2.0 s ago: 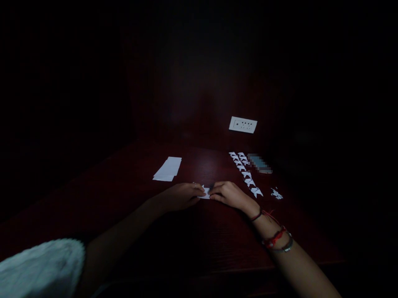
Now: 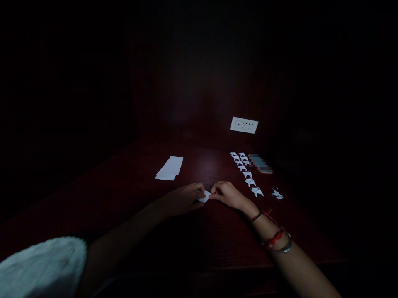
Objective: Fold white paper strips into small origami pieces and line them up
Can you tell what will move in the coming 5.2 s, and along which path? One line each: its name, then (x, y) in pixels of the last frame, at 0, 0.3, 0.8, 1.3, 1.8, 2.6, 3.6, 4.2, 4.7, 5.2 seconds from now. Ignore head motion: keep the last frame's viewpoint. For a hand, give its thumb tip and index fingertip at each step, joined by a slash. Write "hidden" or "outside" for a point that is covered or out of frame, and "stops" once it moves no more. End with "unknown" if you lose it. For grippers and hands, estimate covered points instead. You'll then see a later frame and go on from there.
left hand: (204, 203)/(208, 202) (204, 208)/(209, 199) (202, 211)/(209, 197) (202, 211)/(209, 197) (202, 211)/(209, 196) (202, 206)/(210, 198) (202, 203)/(210, 201) (198, 203)/(209, 199) stops
right hand: (210, 198)/(212, 195) (211, 196)/(212, 196) (213, 196)/(213, 196) (213, 195)/(213, 195) (210, 195)/(211, 194) (212, 197)/(204, 186) (213, 198)/(204, 189) (215, 199)/(206, 199) (216, 201)/(209, 202) (214, 196)/(207, 194)

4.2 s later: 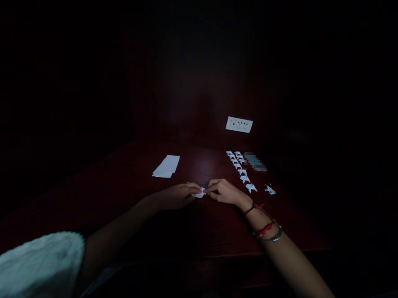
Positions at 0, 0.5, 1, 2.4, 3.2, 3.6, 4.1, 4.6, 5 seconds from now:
right hand: (211, 194)/(203, 194) (212, 195)/(206, 197) (211, 191)/(204, 190) (208, 189)/(207, 191) (207, 186)/(207, 188) (211, 189)/(206, 191) (213, 191)/(204, 192) (215, 190)/(207, 192) (216, 189)/(204, 190)

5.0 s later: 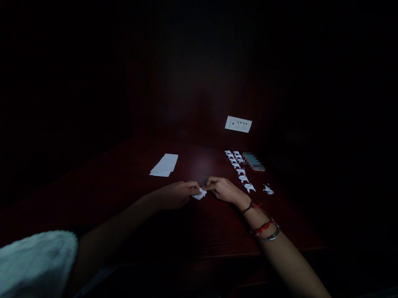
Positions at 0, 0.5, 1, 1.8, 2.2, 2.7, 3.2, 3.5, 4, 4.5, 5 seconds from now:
left hand: (187, 197)/(204, 196) (193, 183)/(196, 179) (198, 193)/(199, 184) (194, 194)/(198, 187) (192, 193)/(198, 195) (186, 191)/(200, 190) (187, 196)/(201, 193) (185, 198)/(200, 195) (186, 194)/(202, 193) (185, 195)/(202, 196) (184, 195)/(202, 197)
right hand: (213, 189)/(202, 190) (209, 187)/(204, 181) (205, 191)/(204, 188) (204, 193)/(201, 194) (210, 192)/(203, 189) (207, 196)/(201, 192) (204, 197)/(202, 195) (204, 196)/(202, 195) (203, 189)/(202, 191) (206, 192)/(203, 193) (211, 196)/(200, 196)

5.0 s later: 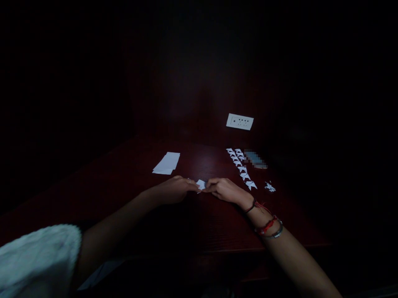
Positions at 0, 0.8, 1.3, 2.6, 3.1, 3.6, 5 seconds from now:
right hand: (212, 192)/(201, 192) (211, 188)/(206, 182) (207, 192)/(203, 190) (205, 183)/(204, 183) (208, 189)/(206, 189) (207, 185)/(205, 184) (206, 185)/(205, 176)

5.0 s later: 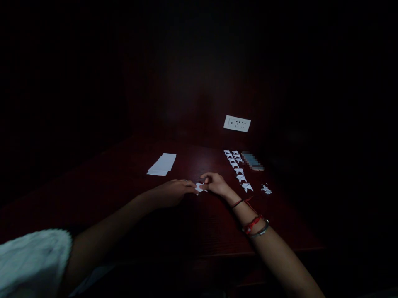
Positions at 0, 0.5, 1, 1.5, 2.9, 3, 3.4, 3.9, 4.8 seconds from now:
left hand: (183, 193)/(201, 194) (184, 193)/(203, 195) (185, 195)/(201, 195) (187, 196)/(201, 195) (189, 197)/(201, 196) (190, 197)/(201, 195) (189, 196)/(201, 194) (182, 185)/(196, 182) (181, 181)/(188, 182)
right hand: (202, 188)/(201, 179) (203, 185)/(200, 180) (204, 188)/(201, 188) (204, 187)/(200, 190) (211, 190)/(204, 191) (213, 190)/(205, 190) (210, 187)/(202, 183) (210, 179)/(208, 173) (201, 189)/(197, 168)

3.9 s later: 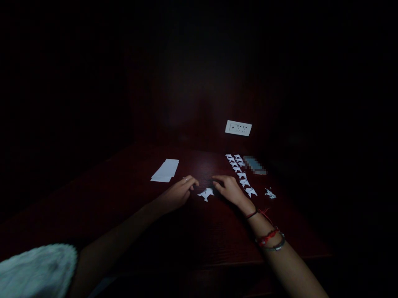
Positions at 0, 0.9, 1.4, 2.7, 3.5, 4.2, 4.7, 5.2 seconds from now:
small white folded origami piece: (206, 194) (200, 191) (205, 195) (262, 202) (261, 202) (248, 205) (222, 204) (222, 203)
left hand: (186, 192)/(200, 188) (185, 188)/(192, 188) (185, 188)/(193, 189) (239, 199)/(245, 197) (255, 207)/(263, 206) (240, 206)/(248, 207) (218, 205)/(224, 205) (209, 204)/(225, 206)
right hand: (214, 184)/(211, 178) (205, 195)/(201, 174) (208, 201)/(201, 179) (263, 207)/(261, 198) (265, 201)/(260, 195) (254, 205)/(249, 202) (228, 201)/(226, 202) (230, 210)/(226, 209)

